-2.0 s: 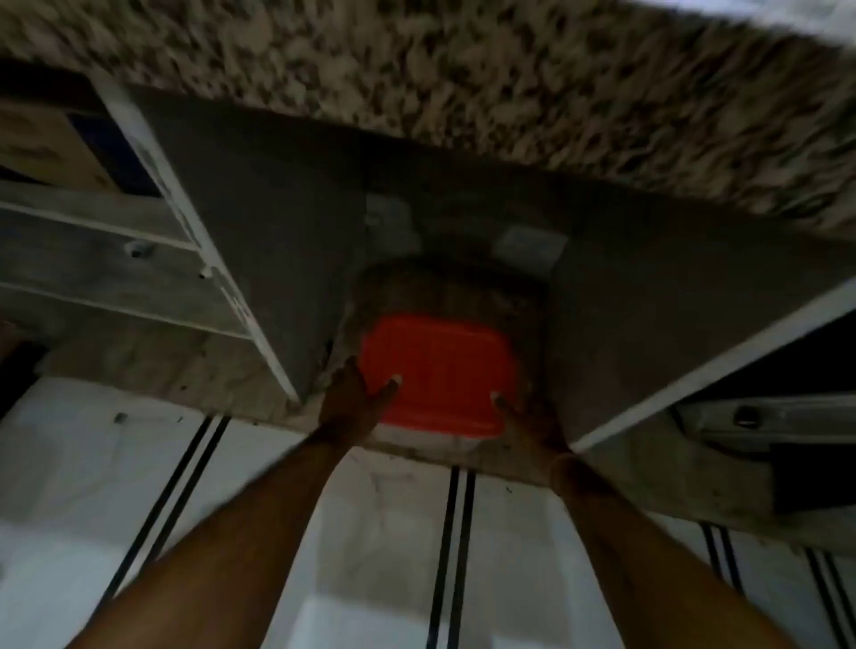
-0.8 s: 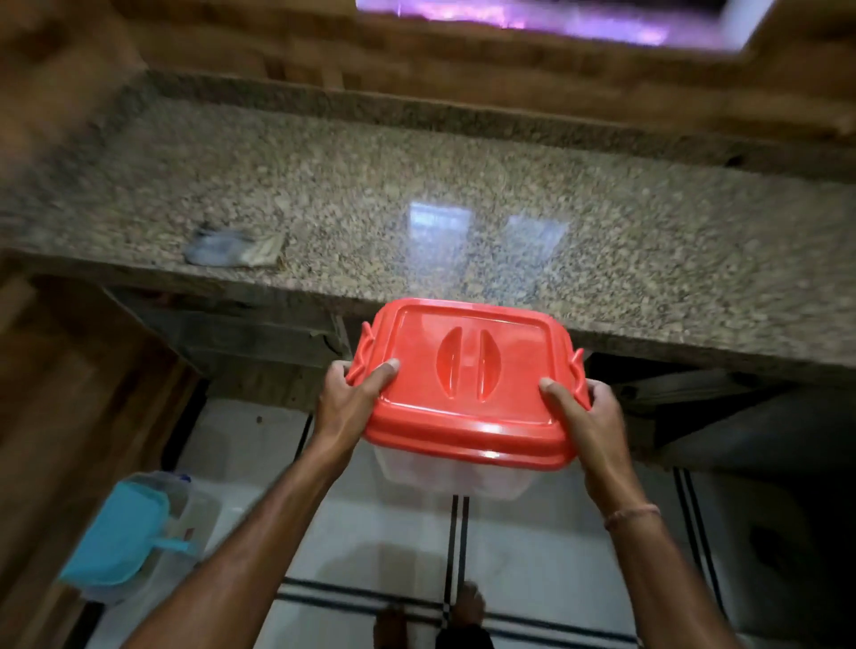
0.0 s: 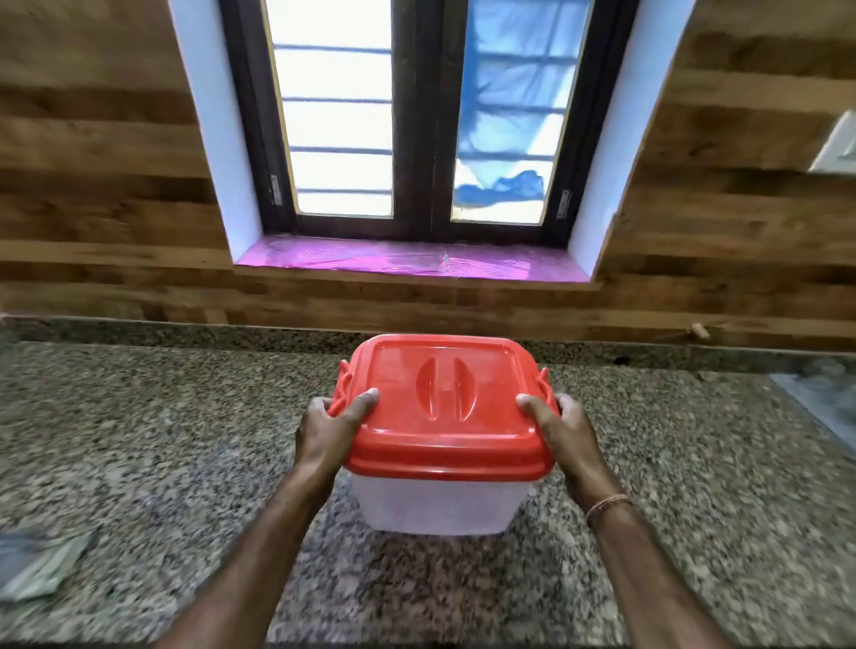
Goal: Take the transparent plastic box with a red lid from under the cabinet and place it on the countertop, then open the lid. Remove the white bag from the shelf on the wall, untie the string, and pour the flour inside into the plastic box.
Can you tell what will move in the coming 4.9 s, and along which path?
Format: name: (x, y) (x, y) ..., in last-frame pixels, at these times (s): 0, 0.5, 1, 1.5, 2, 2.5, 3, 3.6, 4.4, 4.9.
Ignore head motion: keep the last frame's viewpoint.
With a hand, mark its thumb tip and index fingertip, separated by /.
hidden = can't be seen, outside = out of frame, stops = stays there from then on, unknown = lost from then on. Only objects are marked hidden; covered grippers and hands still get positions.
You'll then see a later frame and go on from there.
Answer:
transparent plastic box: (440, 500) (452, 458) (440, 457) (441, 459) (437, 457) (437, 457) (448, 402) (452, 405) (443, 409) (443, 409)
red plastic lid: (445, 399) (452, 380) (451, 378) (452, 378) (445, 360) (598, 334) (615, 446) (599, 464) hidden hidden
left hand: (377, 390)/(353, 404) (373, 346)/(371, 392) (395, 356)/(366, 353) (402, 364)/(372, 362) (391, 345)/(360, 340) (512, 313)/(485, 323) (569, 378)/(540, 380) (571, 376)/(537, 373) (187, 261)/(151, 244) outside
right hand: (519, 393)/(529, 394) (519, 358)/(520, 381) (532, 360)/(520, 401) (537, 358)/(531, 378) (510, 346)/(530, 351) (653, 353)/(662, 342) (657, 440)/(670, 432) (638, 459)/(664, 452) (291, 230)/(300, 221) outside

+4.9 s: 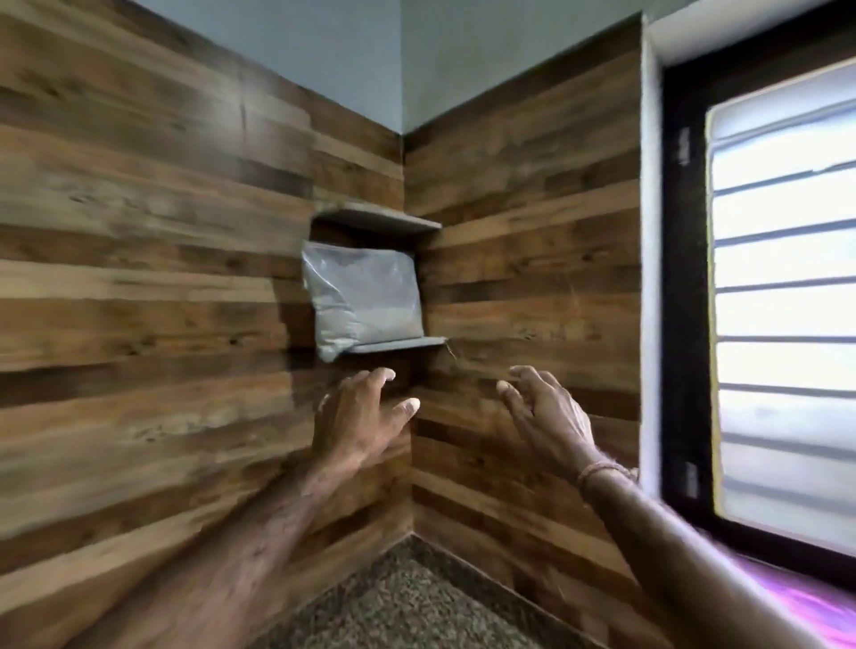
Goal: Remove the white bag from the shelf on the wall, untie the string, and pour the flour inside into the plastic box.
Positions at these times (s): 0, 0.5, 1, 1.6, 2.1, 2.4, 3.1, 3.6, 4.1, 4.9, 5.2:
white flour bag: (364, 298) (364, 298) (355, 306) (382, 299) (554, 496) outside outside outside outside outside outside
left hand: (421, 399)/(397, 375) (343, 272)/(320, 247) (335, 242)/(328, 244) (356, 225)/(350, 223) (519, 392)/(486, 399) outside outside outside outside outside outside
right hand: (500, 383)/(504, 372) (394, 288)/(406, 280) (362, 255)/(356, 243) (423, 248)/(421, 256) (604, 406)/(636, 418) outside outside outside outside outside outside

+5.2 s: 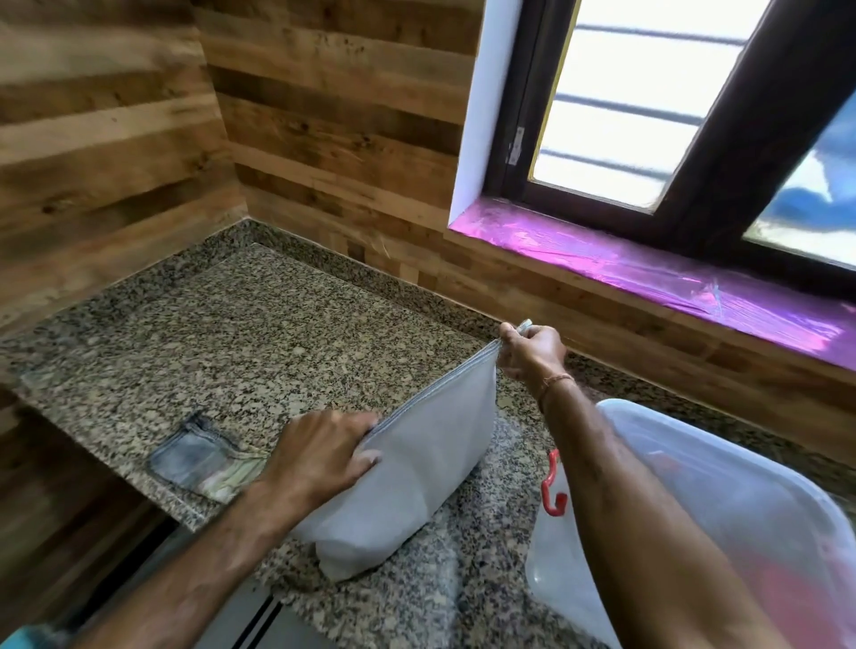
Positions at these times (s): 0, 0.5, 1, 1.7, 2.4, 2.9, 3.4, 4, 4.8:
white flour bag: (417, 458) (407, 470) (398, 480) (386, 485) (401, 480) (402, 489) (403, 498) (400, 489) (391, 499)
left hand: (388, 443)/(378, 422) (357, 488)/(348, 442) (320, 515)/(308, 508) (258, 471)/(289, 501) (282, 487)/(332, 521) unknown
right hand: (493, 321)/(504, 346) (487, 363)/(491, 365) (496, 373)/(502, 376) (497, 374)/(503, 389) (458, 364)/(494, 385) unknown

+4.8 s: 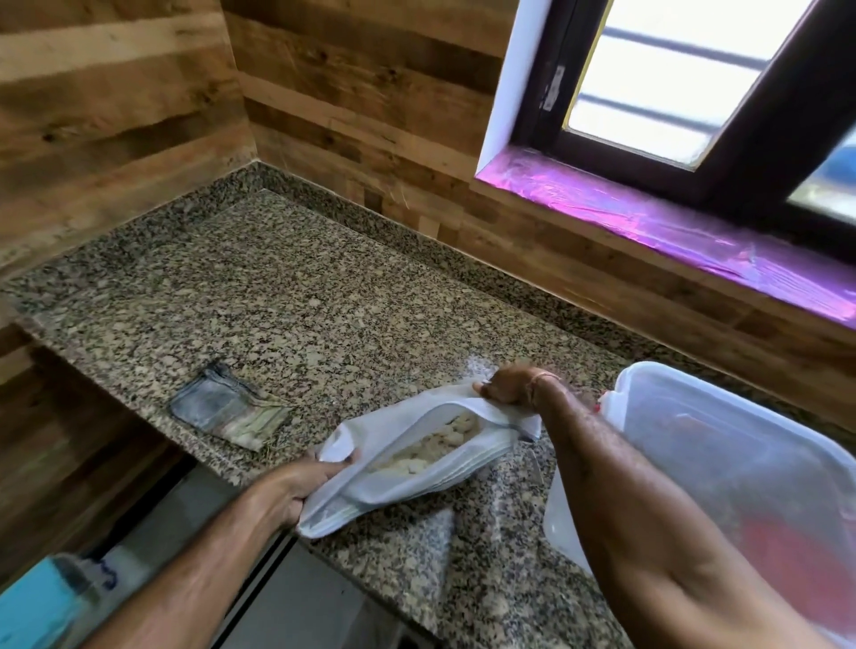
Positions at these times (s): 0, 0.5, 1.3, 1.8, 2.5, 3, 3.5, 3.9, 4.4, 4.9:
white flour bag: (415, 448) (448, 352) (810, 382) (780, 422) (789, 446) (771, 449) (783, 471) (800, 489) (765, 486) (783, 489)
left hand: (361, 479)/(355, 478) (359, 377)/(367, 364) (705, 356)/(714, 355) (671, 387)/(708, 400) (696, 417)/(727, 421) (724, 380)/(654, 359) (691, 373)/(671, 362) (720, 406)/(685, 370) (710, 407)/(696, 373) (732, 398)/(705, 375)
right hand: (473, 383)/(496, 403) (523, 281)/(532, 312) outside outside outside outside outside outside outside outside

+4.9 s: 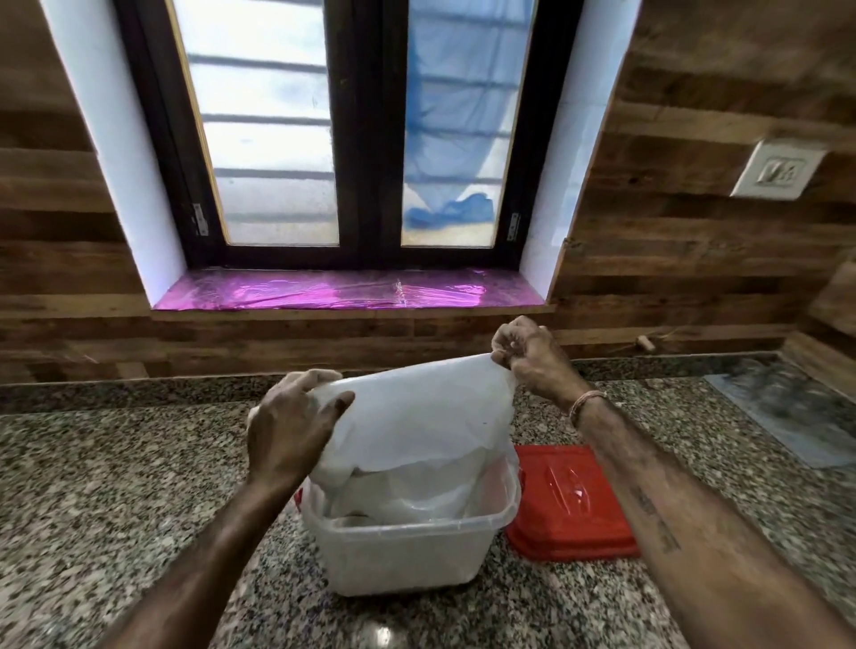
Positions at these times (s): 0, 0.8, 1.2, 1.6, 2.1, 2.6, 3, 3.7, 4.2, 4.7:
white flour bag: (415, 431) (419, 423) (422, 426) (428, 432) (426, 427) (423, 421) (428, 429) (410, 447) (406, 453) (403, 444)
left hand: (349, 393)/(337, 386) (415, 348)/(416, 352) (472, 319)/(449, 318) (481, 318)/(464, 330) (454, 302)/(447, 312) (440, 297)/(438, 306) (450, 329)/(445, 329) (426, 379)/(423, 379) (392, 394)/(373, 396) (368, 376)/(364, 368)
right hand: (495, 356)/(500, 360) (488, 379)/(470, 381) (463, 378)/(458, 370) (484, 397)/(469, 390) (475, 429)/(464, 410) (463, 419)/(464, 416) (471, 340)/(471, 348) (446, 353)/(439, 320) (444, 387)/(438, 376) (392, 372)/(406, 378)

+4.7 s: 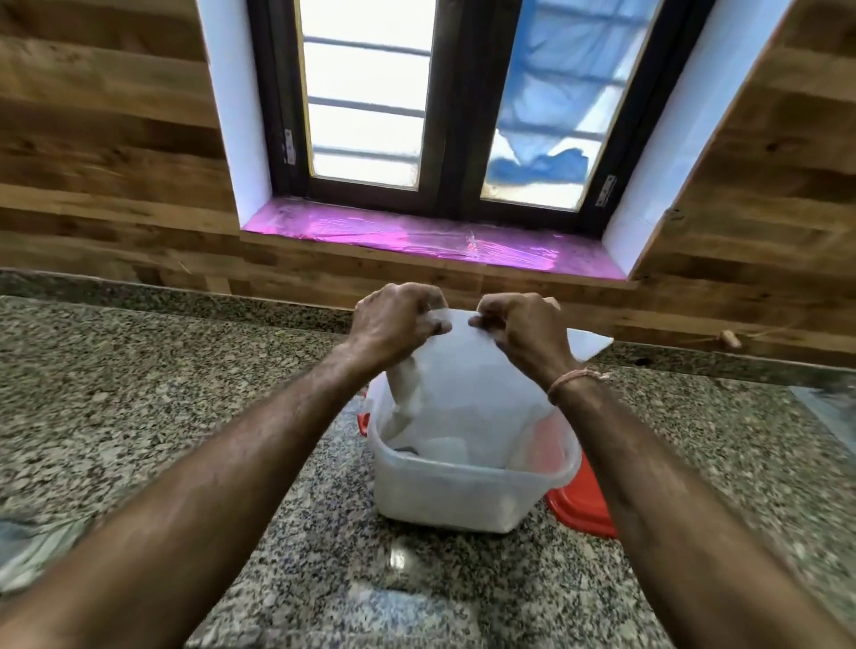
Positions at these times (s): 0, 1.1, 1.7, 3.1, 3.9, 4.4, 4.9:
white flour bag: (471, 391) (485, 374) (499, 350) (503, 353) (494, 359) (487, 372) (478, 369)
left hand: (447, 319)/(443, 310) (415, 395)/(404, 390) (432, 400)/(406, 397) (468, 405)/(435, 368) (456, 417)/(411, 430) (465, 315)/(441, 283) (443, 294)/(437, 270)
right hand: (470, 319)/(483, 326) (465, 294)/(478, 293) (524, 266)/(528, 280) (484, 256)/(501, 273) (493, 253)/(505, 271) (466, 267)/(470, 273) (539, 325)/(554, 327)

